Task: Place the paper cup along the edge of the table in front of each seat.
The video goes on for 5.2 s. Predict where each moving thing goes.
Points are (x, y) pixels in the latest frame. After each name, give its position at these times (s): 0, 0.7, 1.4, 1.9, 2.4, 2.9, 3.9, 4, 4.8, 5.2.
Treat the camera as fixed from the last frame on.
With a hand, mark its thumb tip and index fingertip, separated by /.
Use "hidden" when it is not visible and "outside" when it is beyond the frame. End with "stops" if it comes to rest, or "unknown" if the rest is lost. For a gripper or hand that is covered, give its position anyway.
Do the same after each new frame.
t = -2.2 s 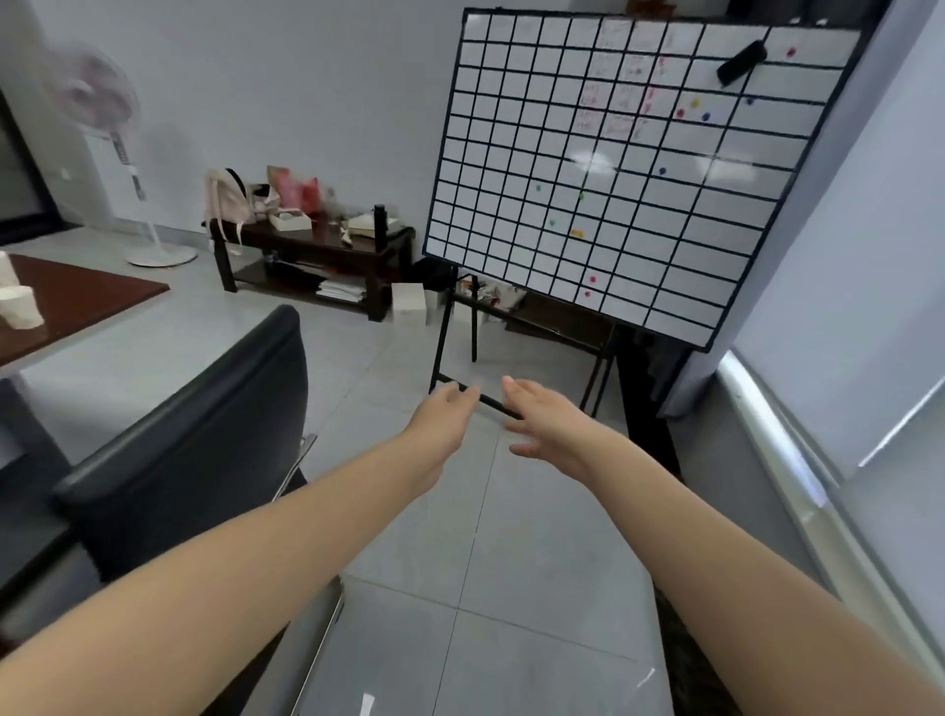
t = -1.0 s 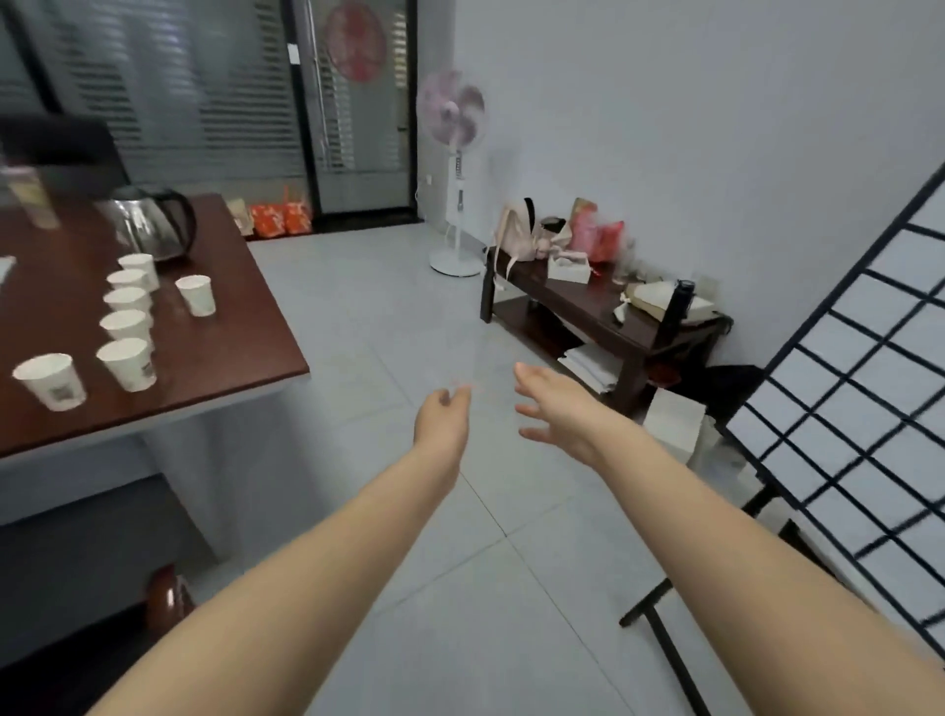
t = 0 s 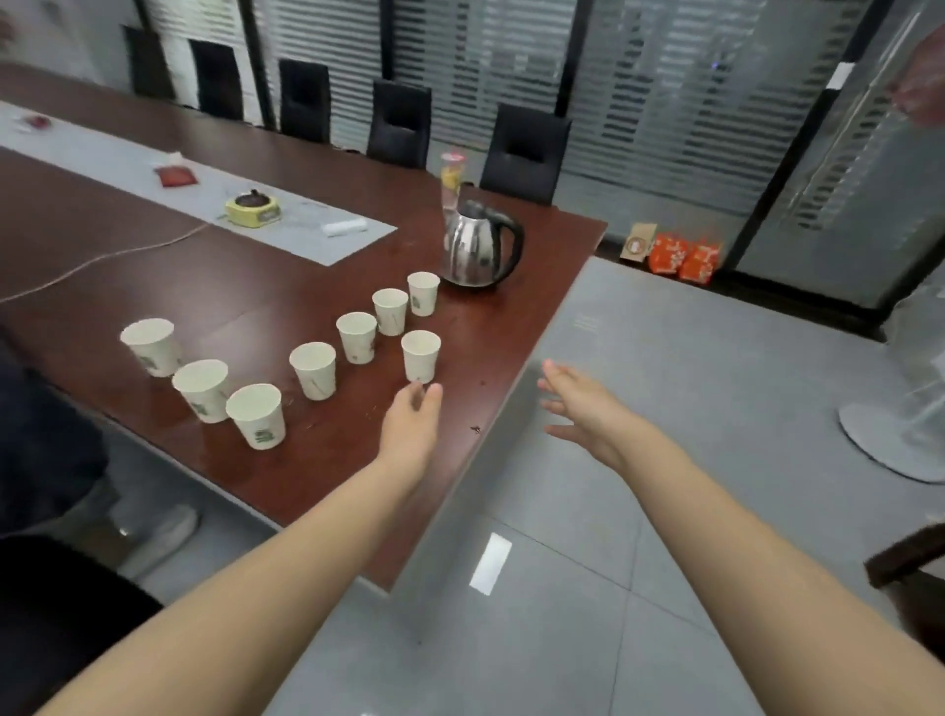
white paper cup with green logo: (421, 356) (421, 356) (412, 362) (387, 358) (371, 359) (371, 372) (361, 378) (357, 382) outside hidden
white paper cup with green logo: (357, 337) (357, 337) (357, 337) (357, 337) (357, 337) (358, 334) (380, 318) (376, 315) outside hidden
left hand: (434, 386)/(420, 382) (414, 334)/(385, 342) (445, 344)/(419, 339) (414, 327)/(381, 334) (390, 339)/(360, 340) (390, 347)/(357, 356) (382, 349)/(345, 363) (378, 351)/(338, 365) outside unknown
right hand: (543, 363)/(539, 367) (433, 307)/(433, 313) (413, 333)/(404, 352) (388, 324)/(375, 343) (367, 343)/(370, 328) (355, 349)/(350, 322) (376, 330)/(365, 305) (376, 329)/(358, 302) outside unknown

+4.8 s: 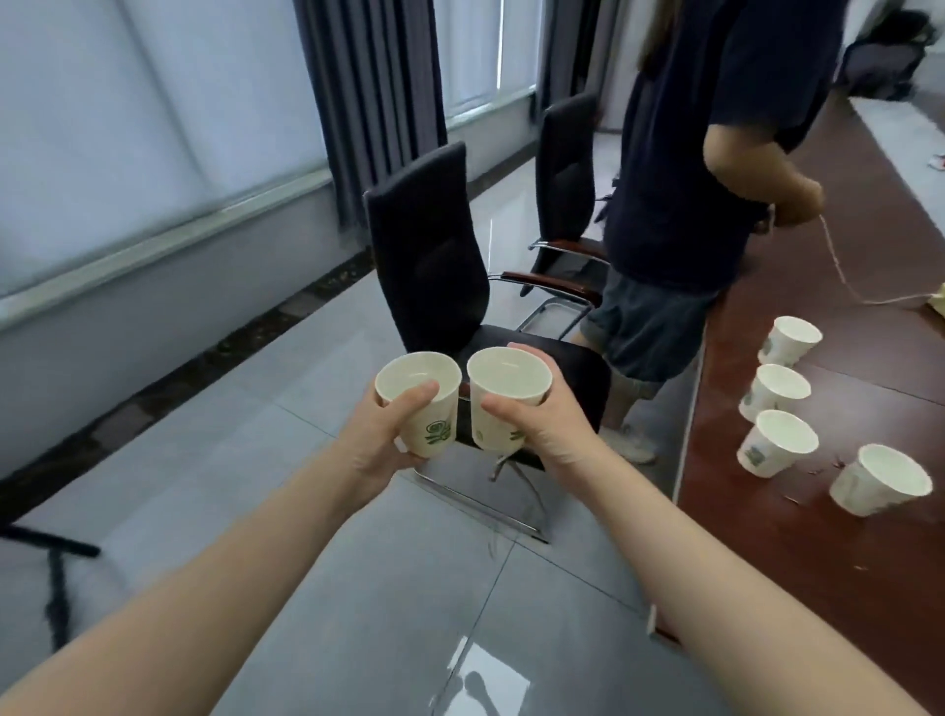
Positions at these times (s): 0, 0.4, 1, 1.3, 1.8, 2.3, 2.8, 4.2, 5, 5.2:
white paper cup with green logo: (421, 400) (221, 341) (118, 211) (132, 178) (228, 125) (342, 91) (412, 75) (535, 45) (578, 37) (584, 38)
white paper cup with green logo: (506, 397) (291, 313) (201, 198) (209, 168) (282, 131) (373, 94) (433, 83) (550, 53) (590, 40) (595, 39)
left hand: (448, 390)/(428, 367) (226, 320)/(214, 314) (117, 190)/(125, 201) (134, 159)/(138, 167) (230, 113)/(236, 115) (346, 81)/(347, 83) (414, 62)/(421, 72) (538, 40)/(540, 42) (582, 32)/(582, 33) (587, 34)/(587, 33)
right hand: (479, 407)/(502, 349) (268, 323)/(293, 284) (181, 202)/(204, 186) (191, 169)/(218, 162) (268, 127)/(296, 132) (365, 94)/(383, 95) (428, 87)/(442, 82) (545, 52)/(558, 54) (586, 40)/(594, 39) (592, 41)/(599, 36)

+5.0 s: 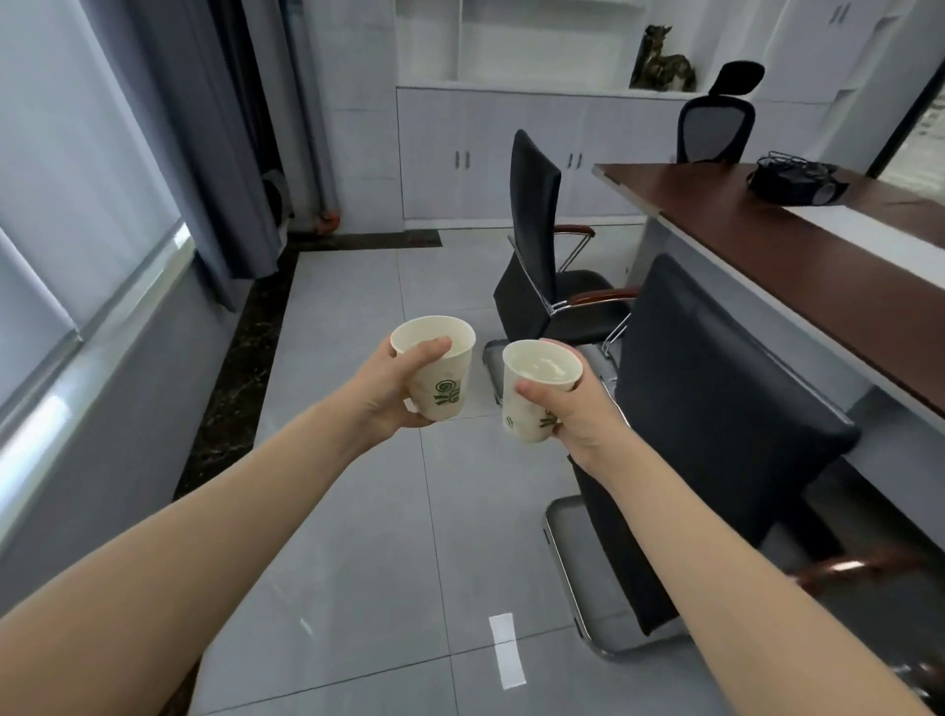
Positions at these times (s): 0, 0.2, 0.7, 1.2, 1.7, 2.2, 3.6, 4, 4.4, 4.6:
white paper cup with green logo: (436, 365) (414, 296) (376, 184) (391, 142) (406, 112) (441, 99) (612, 106) (661, 123) (695, 136) (699, 152)
white paper cup with green logo: (539, 388) (494, 310) (437, 200) (434, 157) (439, 125) (461, 112) (616, 118) (663, 132) (700, 173) (702, 192)
left hand: (458, 342)/(442, 331) (424, 277)/(417, 268) (383, 169)/(378, 166) (394, 132)/(392, 130) (410, 103)/(408, 104) (445, 92)/(443, 92) (617, 101)/(620, 100) (666, 118)/(670, 117) (697, 130)/(706, 135) (701, 146)/(710, 152)
right hand: (508, 390)/(526, 346) (470, 311)/(489, 280) (420, 195)/(435, 184) (422, 156)/(432, 142) (427, 117)/(441, 117) (449, 102)/(465, 108) (610, 115)/(625, 116) (658, 125)/(676, 132) (695, 167)/(713, 174) (699, 185)/(714, 193)

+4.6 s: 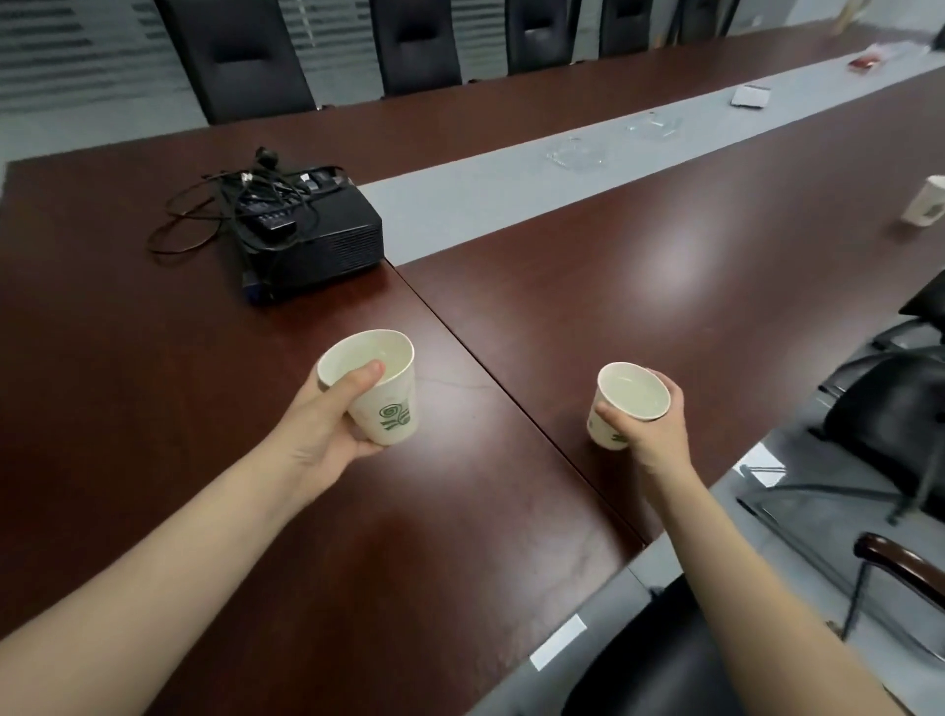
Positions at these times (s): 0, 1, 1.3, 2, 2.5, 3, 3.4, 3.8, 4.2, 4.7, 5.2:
white paper cup with green logo: (372, 385) (166, 417) outside outside outside (95, 277) (114, 282) (112, 283) (113, 282) (113, 282) hidden
left hand: (377, 368)/(372, 344) (148, 410)/(154, 364) outside outside outside (39, 233)/(85, 250) (76, 251)/(107, 258) (79, 256)/(95, 257) outside outside unknown
right hand: (593, 411)/(639, 373) (673, 411)/(783, 410) (416, 422)/(570, 425) outside outside (88, 251)/(88, 261) (113, 263)/(98, 263) (103, 254)/(125, 267) (56, 240)/(109, 270) outside/(24, 411) unknown

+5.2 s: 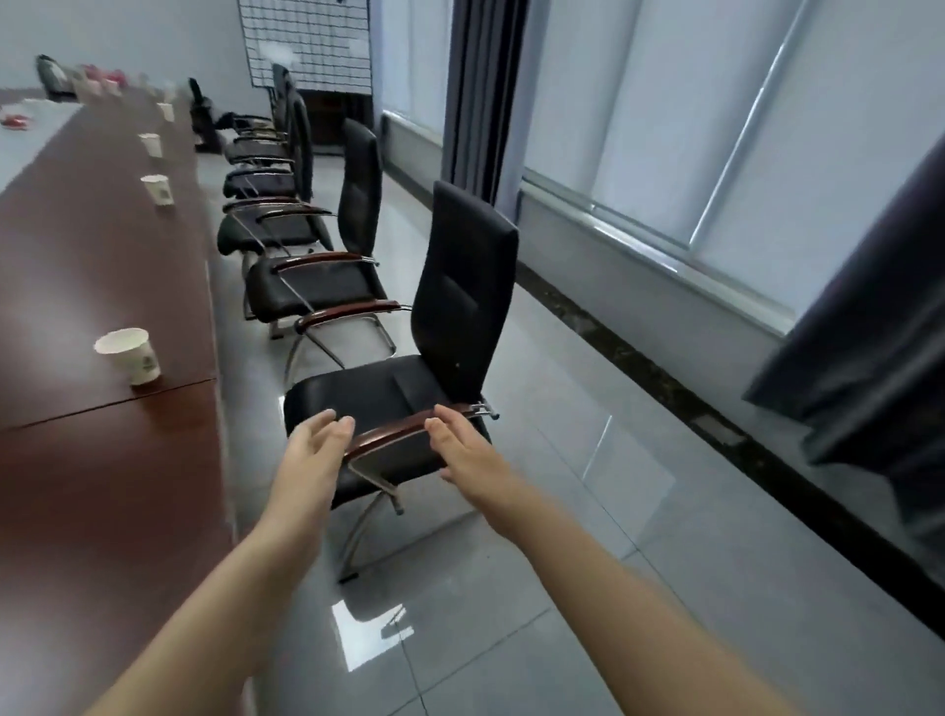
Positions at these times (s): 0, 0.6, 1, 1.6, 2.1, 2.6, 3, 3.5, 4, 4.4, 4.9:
left hand: (348, 417)/(340, 404) (595, 287)/(581, 289) (617, 243)/(606, 245) (575, 196)/(567, 200) (526, 155)/(519, 159) (480, 136)/(478, 136) (440, 125)/(436, 127) (405, 106)/(399, 108) (379, 98)/(375, 104) (358, 92)/(353, 94) (342, 84)/(338, 85)
right hand: (427, 419)/(430, 406) (644, 292)/(638, 295) (668, 249)/(667, 251) (606, 204)/(601, 206) (548, 160)/(545, 164) (498, 138)/(496, 142) (459, 125)/(457, 130) (422, 110)/(421, 115) (394, 96)/(393, 101) (373, 89)/(372, 93) (355, 81)/(355, 86)

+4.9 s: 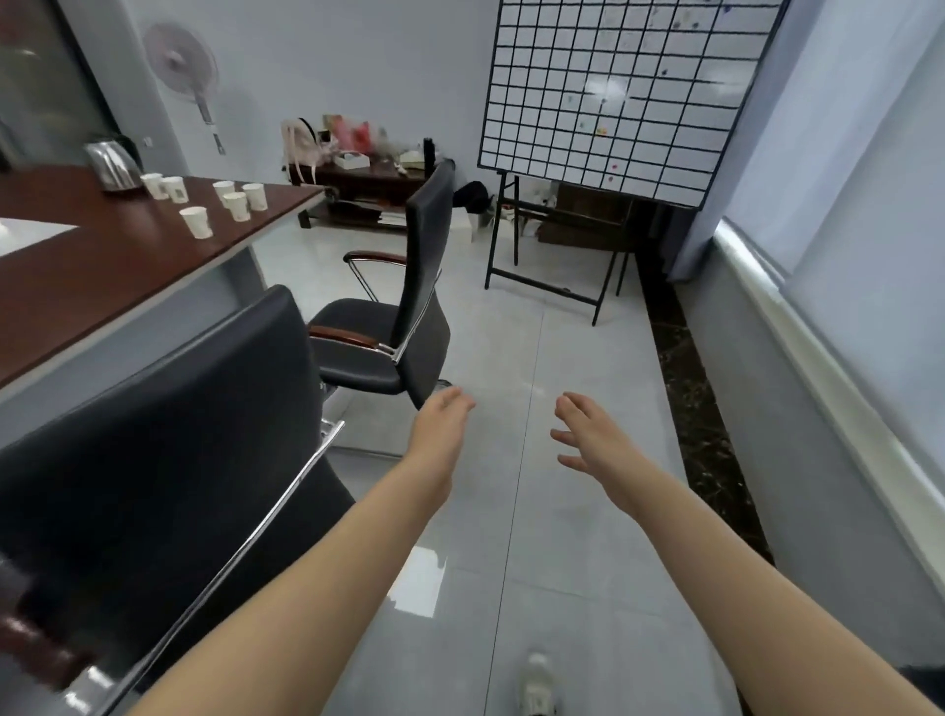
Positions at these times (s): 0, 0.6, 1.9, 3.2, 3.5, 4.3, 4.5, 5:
left hand: (469, 401)/(462, 387) (516, 242)/(507, 242) (475, 146)/(469, 151) (296, 143)/(289, 149) (265, 160)/(257, 171) (239, 199)/(233, 213) (235, 196)/(231, 219) (236, 204)/(229, 208)
right hand: (560, 396)/(561, 393) (554, 238)/(551, 245) (496, 142)/(492, 147) (301, 134)/(290, 140) (269, 148)/(256, 156) (267, 194)/(237, 198) (268, 198)/(239, 200) (266, 198)/(245, 191)

